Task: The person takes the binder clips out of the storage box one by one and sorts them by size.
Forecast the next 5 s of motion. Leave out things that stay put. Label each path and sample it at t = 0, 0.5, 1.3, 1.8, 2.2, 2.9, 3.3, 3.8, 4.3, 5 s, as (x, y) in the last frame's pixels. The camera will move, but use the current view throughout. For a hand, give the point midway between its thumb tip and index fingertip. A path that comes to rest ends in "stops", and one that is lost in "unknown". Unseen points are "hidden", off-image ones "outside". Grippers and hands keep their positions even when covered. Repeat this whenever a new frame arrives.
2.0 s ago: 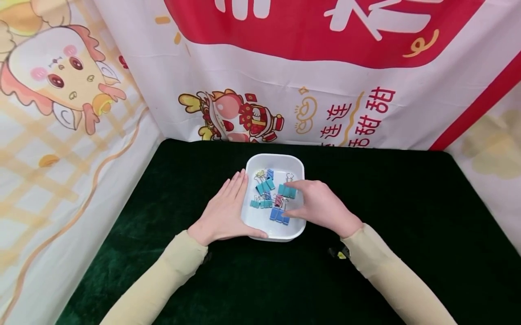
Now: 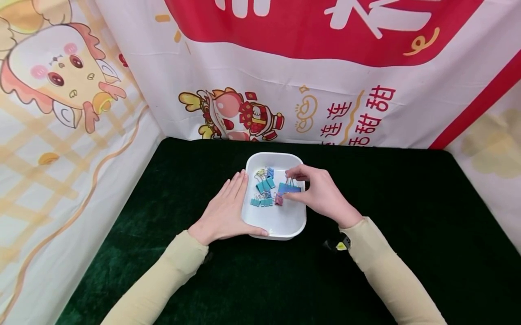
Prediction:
large blue binder clip: (289, 188) (312, 163) (343, 152) (345, 158) (340, 170) (335, 175) stops
right hand: (281, 186) (309, 158) (342, 140) (343, 146) (337, 159) (334, 163) (336, 148) (316, 140) (280, 161) (258, 164)

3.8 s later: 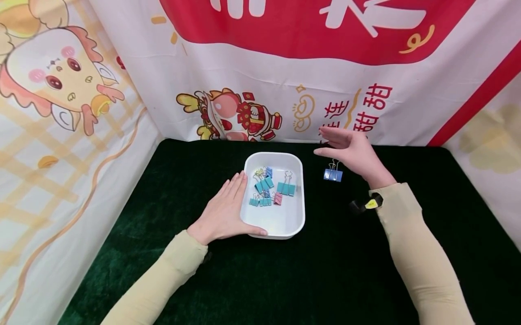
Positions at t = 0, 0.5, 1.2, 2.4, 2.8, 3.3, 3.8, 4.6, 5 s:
large teal binder clip: (264, 184) (264, 184) (264, 184) (264, 191) (269, 186) (274, 163) (297, 148) (346, 139) (374, 142)
right hand: (313, 139) (278, 161) (257, 164) (259, 180) (260, 173) (270, 155) (296, 136) (347, 127) (376, 127)

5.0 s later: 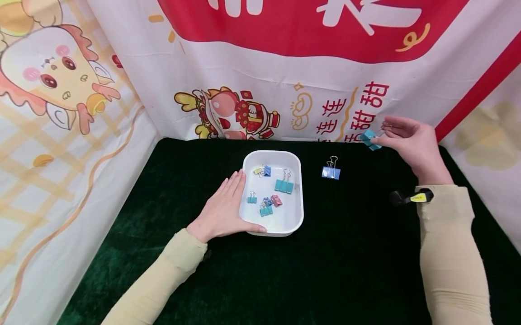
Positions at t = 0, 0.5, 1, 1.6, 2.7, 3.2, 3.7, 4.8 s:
large teal binder clip: (371, 140) (382, 154) (369, 173) (366, 175) stops
right hand: (374, 125) (384, 142) (370, 161) (362, 159) (369, 122) (347, 126) (318, 143) (283, 170)

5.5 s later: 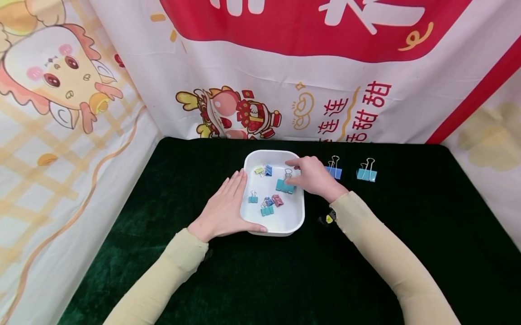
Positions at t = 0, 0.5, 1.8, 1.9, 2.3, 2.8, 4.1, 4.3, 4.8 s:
large teal binder clip: (285, 186) (279, 194) (278, 193) (280, 193) (279, 181) (288, 164) (394, 155) (403, 161) (409, 179)
right hand: (281, 173) (270, 183) (272, 184) (272, 182) (273, 170) (287, 152) (396, 136) (403, 142) (408, 163)

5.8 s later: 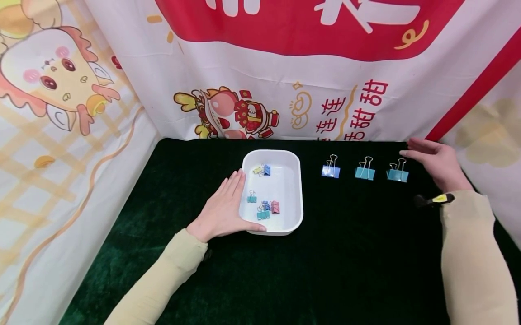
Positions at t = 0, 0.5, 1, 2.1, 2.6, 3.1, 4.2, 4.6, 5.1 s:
right hand: (401, 145) (383, 126) (344, 135) (262, 201) (257, 209) (256, 208) (256, 207) (255, 211) (256, 203)

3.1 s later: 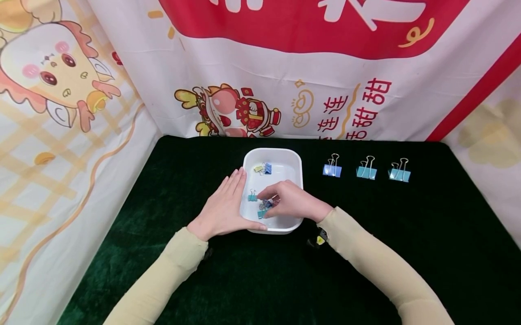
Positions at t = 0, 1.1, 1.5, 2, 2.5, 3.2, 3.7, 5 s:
medium teal binder clip: (263, 213) (262, 214) (263, 216) (262, 207) (275, 168) (311, 148) (337, 144) (333, 196)
right hand: (257, 206) (256, 206) (256, 210) (256, 201) (271, 167) (309, 143) (337, 137) (330, 190)

